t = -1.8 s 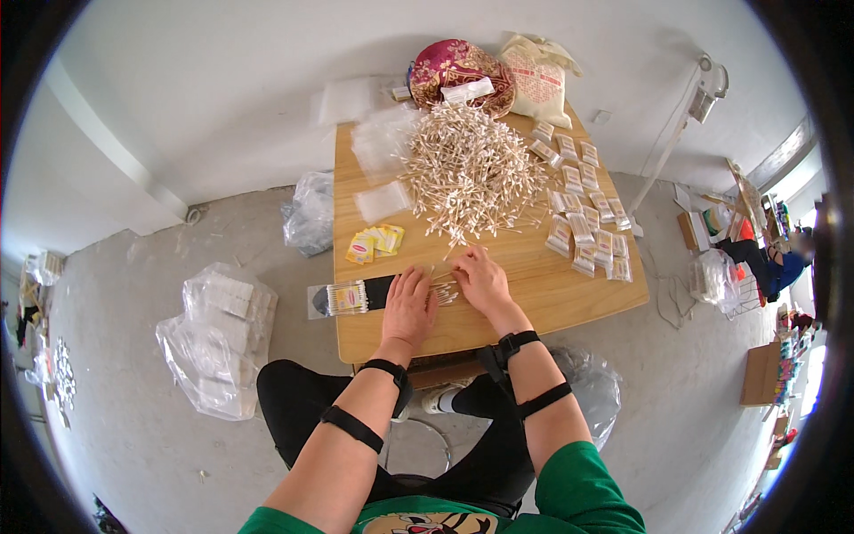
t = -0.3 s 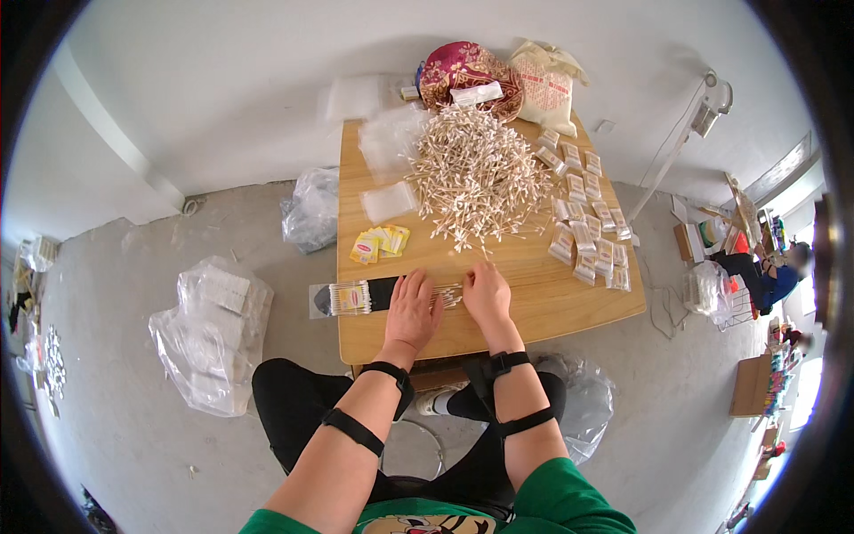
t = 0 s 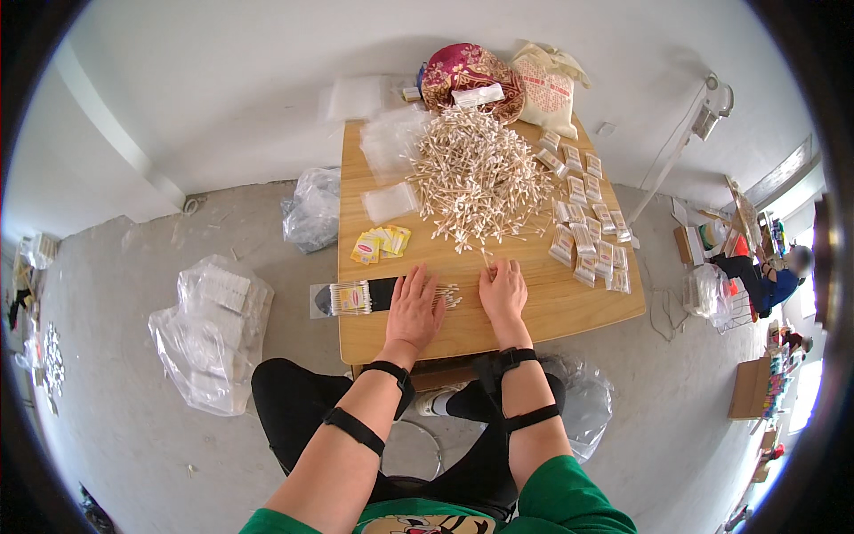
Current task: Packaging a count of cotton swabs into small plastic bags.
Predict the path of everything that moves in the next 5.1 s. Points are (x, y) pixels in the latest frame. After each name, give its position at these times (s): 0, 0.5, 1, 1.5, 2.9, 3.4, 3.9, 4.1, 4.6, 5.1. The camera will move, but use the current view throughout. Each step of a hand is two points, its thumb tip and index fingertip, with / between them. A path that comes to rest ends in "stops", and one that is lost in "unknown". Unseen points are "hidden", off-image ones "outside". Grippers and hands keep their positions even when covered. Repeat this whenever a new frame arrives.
right hand: (488, 269)/(493, 270) (456, 274)/(456, 268) (446, 303)/(458, 270) (429, 308)/(438, 277) (459, 306)/(451, 304) (458, 306)/(450, 300) (457, 305)/(450, 297) (456, 305)/(449, 297) (455, 304)/(448, 293) (455, 304)/(449, 288)

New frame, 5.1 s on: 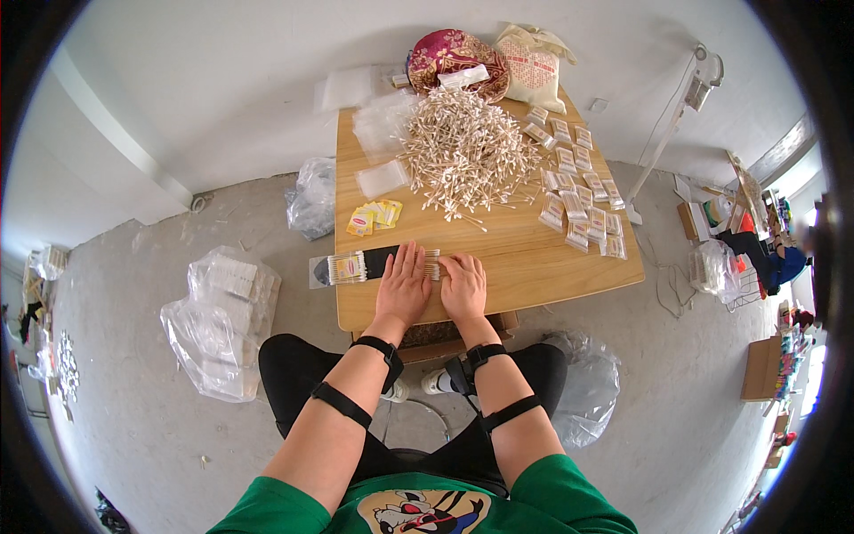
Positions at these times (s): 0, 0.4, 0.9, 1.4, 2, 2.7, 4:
right hand: (450, 274)/(443, 259) (448, 274)/(441, 253) (447, 273)/(442, 252) (434, 280)/(438, 249) (452, 263)/(460, 238) (438, 247)/(434, 245) (455, 282)/(446, 275)

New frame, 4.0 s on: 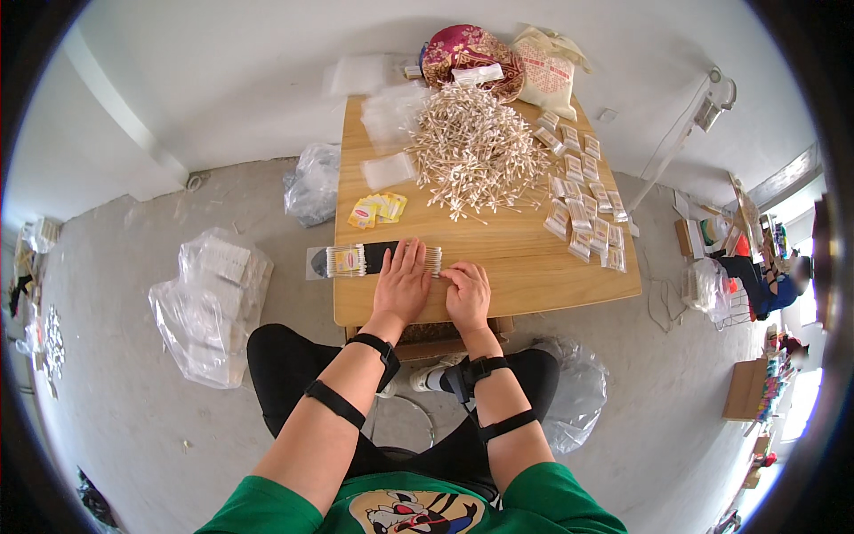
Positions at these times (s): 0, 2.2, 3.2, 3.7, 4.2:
right hand: (455, 282)/(446, 274) (449, 280)/(444, 260) (447, 263)/(441, 252) (445, 265)/(443, 242) (434, 273)/(440, 244)

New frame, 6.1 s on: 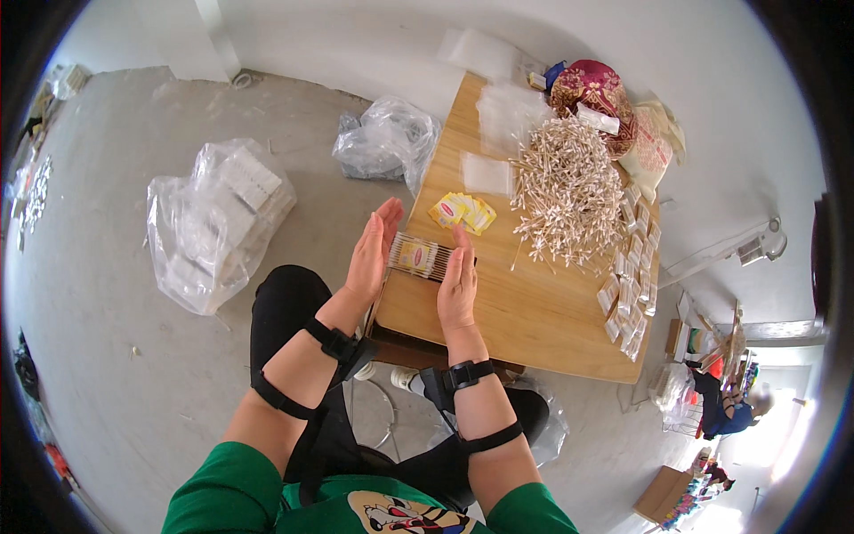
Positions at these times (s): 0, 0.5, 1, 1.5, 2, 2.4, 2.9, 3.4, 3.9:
bunch of cotton swabs: hidden hidden hidden hidden (490, 268) (487, 275) (486, 278) (488, 278) (482, 286)
left hand: (374, 213)/(395, 201) (375, 213)/(403, 201) (430, 239)/(433, 221) (473, 288)/(475, 258) (472, 284)/(473, 252) (476, 289)/(477, 266) (474, 288)/(473, 281) (472, 290)/(475, 281) (474, 285)/(475, 270)
right hand: (460, 249)/(458, 227) (450, 244)/(449, 223) (474, 257)/(499, 235) (524, 275)/(524, 268) (508, 283)/(507, 277) (509, 278)/(508, 270) (502, 283)/(505, 279) (507, 281)/(511, 279) (491, 280)/(495, 269)

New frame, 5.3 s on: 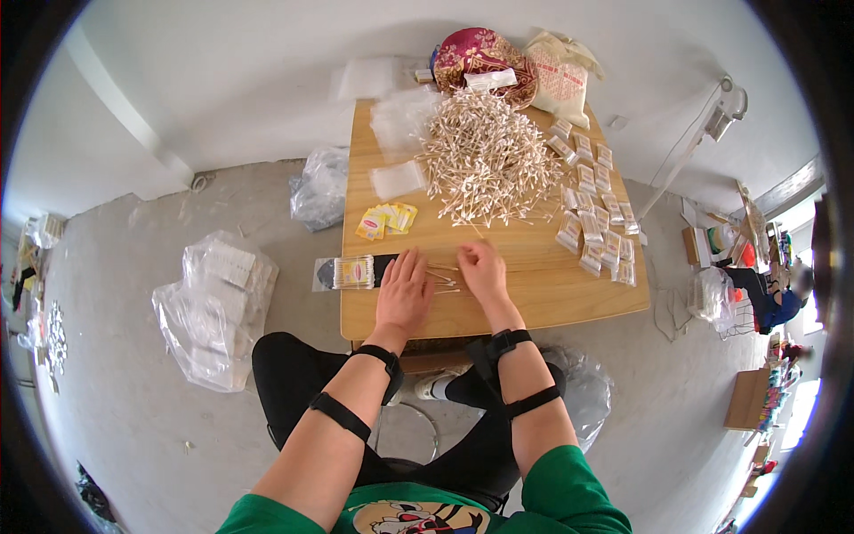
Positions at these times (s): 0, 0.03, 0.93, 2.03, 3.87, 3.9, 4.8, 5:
right hand: (459, 258)/(460, 250) (465, 254)/(468, 245) (467, 266)/(468, 263) (462, 270)/(460, 268) (468, 234)/(474, 230) (469, 233)/(475, 230) (464, 239)/(470, 240) (458, 264)/(465, 262)

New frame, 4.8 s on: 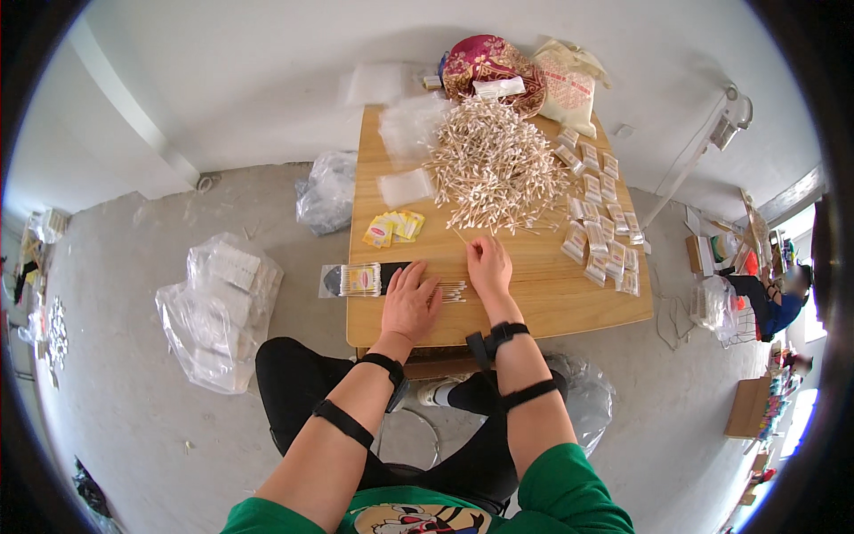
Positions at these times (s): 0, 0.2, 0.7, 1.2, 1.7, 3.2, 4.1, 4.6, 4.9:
left hand: (439, 292)/(436, 279) (441, 292)/(433, 270) (439, 292)/(429, 266) (439, 291)/(433, 277) (440, 289)/(433, 267) stops
right hand: (469, 246)/(475, 247) (463, 271)/(470, 270) (465, 263)/(469, 261) (492, 241)/(495, 238) (474, 268)/(478, 262) (448, 301)/(464, 268) (439, 298)/(445, 267) (440, 296)/(446, 266) (435, 301)/(442, 270)

